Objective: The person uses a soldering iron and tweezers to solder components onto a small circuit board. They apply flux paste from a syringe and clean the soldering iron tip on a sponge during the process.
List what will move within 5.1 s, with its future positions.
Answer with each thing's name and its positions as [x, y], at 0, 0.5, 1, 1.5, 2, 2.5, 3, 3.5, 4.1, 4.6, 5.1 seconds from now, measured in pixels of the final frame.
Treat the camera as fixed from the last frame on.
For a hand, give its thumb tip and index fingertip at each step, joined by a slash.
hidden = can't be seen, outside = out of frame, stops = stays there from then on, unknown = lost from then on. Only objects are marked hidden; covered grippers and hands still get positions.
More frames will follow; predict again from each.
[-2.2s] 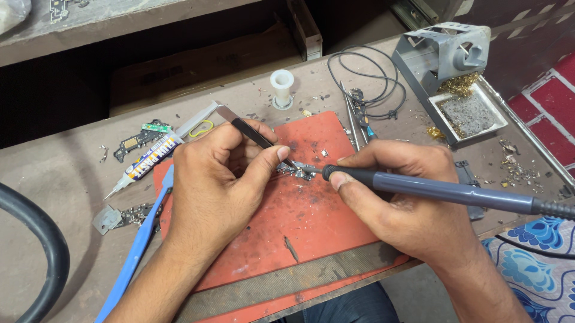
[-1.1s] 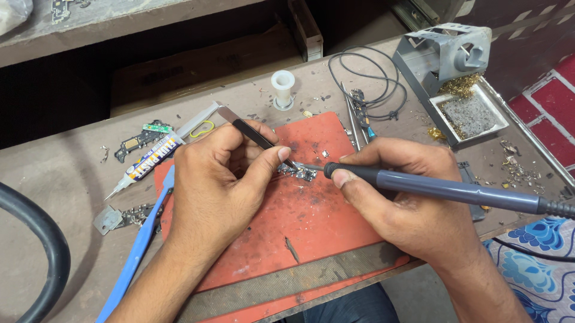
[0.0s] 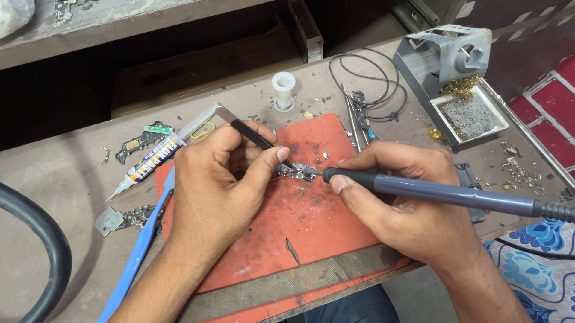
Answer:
blue-gray soldering iron: [427, 191] [426, 192] [428, 190] [424, 191] [428, 190] [430, 188] [444, 191] [457, 173] [467, 182] [484, 182] [496, 180]
black tweezers: [256, 138] [255, 138] [255, 138] [256, 138] [256, 138] [254, 138] [233, 132] [232, 131] [252, 118] [278, 166] [298, 170]
small narrow black circuit board: [297, 172] [297, 172] [297, 172] [297, 172] [297, 172] [297, 172] [297, 172] [297, 172] [297, 172] [300, 176] [315, 174]
left hand: [280, 151]/[271, 146] [280, 151]/[271, 146] [279, 151]/[270, 147] [279, 151]/[270, 147] [281, 150]/[270, 147] [278, 150]/[269, 147] [264, 141]/[254, 130] [262, 140]/[252, 127] [253, 143]/[263, 124] [284, 179]/[283, 163] [301, 185]/[294, 165]
right hand: [339, 182]/[342, 175] [339, 181]/[344, 175] [340, 180]/[343, 174] [337, 181]/[341, 174] [340, 179]/[343, 174] [343, 177]/[345, 172] [355, 173]/[352, 148] [368, 159]/[359, 162] [380, 154]/[367, 145] [398, 143]/[385, 132] [417, 134]/[397, 125]

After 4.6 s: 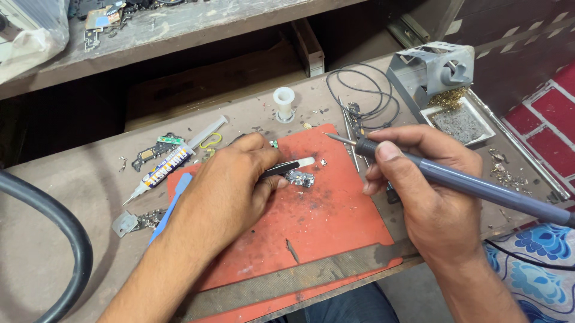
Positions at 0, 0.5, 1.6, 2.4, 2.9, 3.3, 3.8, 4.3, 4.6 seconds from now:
blue-gray soldering iron: [462, 181] [472, 179] [474, 179] [461, 181] [457, 182] [455, 184] [443, 196] [430, 200] [421, 185]
black tweezers: [277, 170] [294, 173] [264, 161] [271, 172] [246, 124] [238, 138] [256, 128] [265, 129] [262, 132]
small narrow black circuit board: [296, 179] [309, 176] [300, 167] [300, 168] [296, 171] stops
left hand: [282, 181]/[281, 167] [297, 187]/[291, 169] [271, 163]/[267, 159] [285, 181]/[274, 161] [264, 133]/[274, 123] [258, 151]/[251, 152] [271, 156]/[258, 156] [282, 152]/[266, 164] [280, 154]/[275, 156]
right hand: [384, 147]/[372, 137] [400, 139]/[383, 131] [404, 138]/[385, 130] [389, 145]/[374, 135] [387, 147]/[373, 138] [379, 153]/[369, 139] [355, 173]/[355, 149] [345, 184]/[341, 165] [338, 187]/[338, 174]

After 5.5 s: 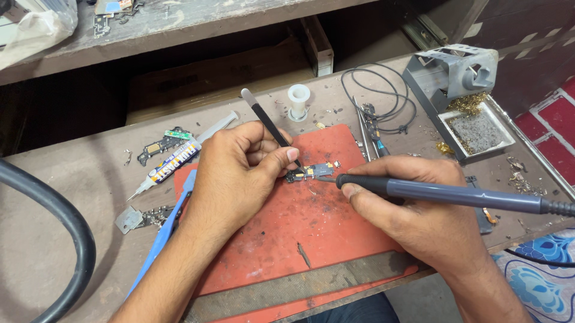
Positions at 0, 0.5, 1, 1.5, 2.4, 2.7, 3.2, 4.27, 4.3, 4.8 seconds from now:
blue-gray soldering iron: [436, 193] [439, 190] [434, 188] [436, 188] [431, 185] [432, 185] [430, 182] [410, 175] stops
right hand: [352, 191]/[352, 178] [352, 187]/[352, 173] [351, 187]/[351, 174] [352, 186]/[351, 174] [351, 185]/[349, 175] [351, 184]/[349, 173] [350, 183]/[350, 172] [352, 177]/[349, 165] [352, 176]/[349, 164] [349, 180]/[347, 166]

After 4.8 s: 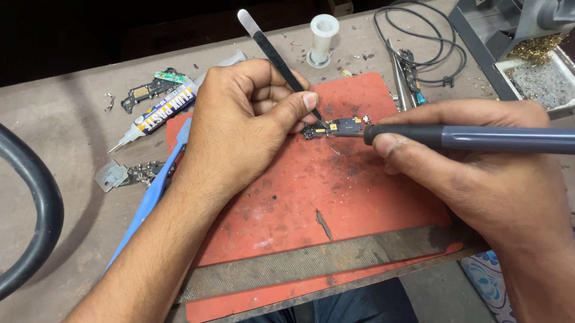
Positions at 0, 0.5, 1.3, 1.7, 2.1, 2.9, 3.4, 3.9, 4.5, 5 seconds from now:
blue-gray soldering iron: [476, 138] [474, 138] [483, 126] [488, 93] [480, 93] [472, 88] stops
right hand: [387, 142]/[385, 124] [384, 140]/[381, 127] [385, 135]/[380, 123] [394, 109]/[384, 99] [388, 126]/[380, 112] [385, 122]/[376, 112] stops

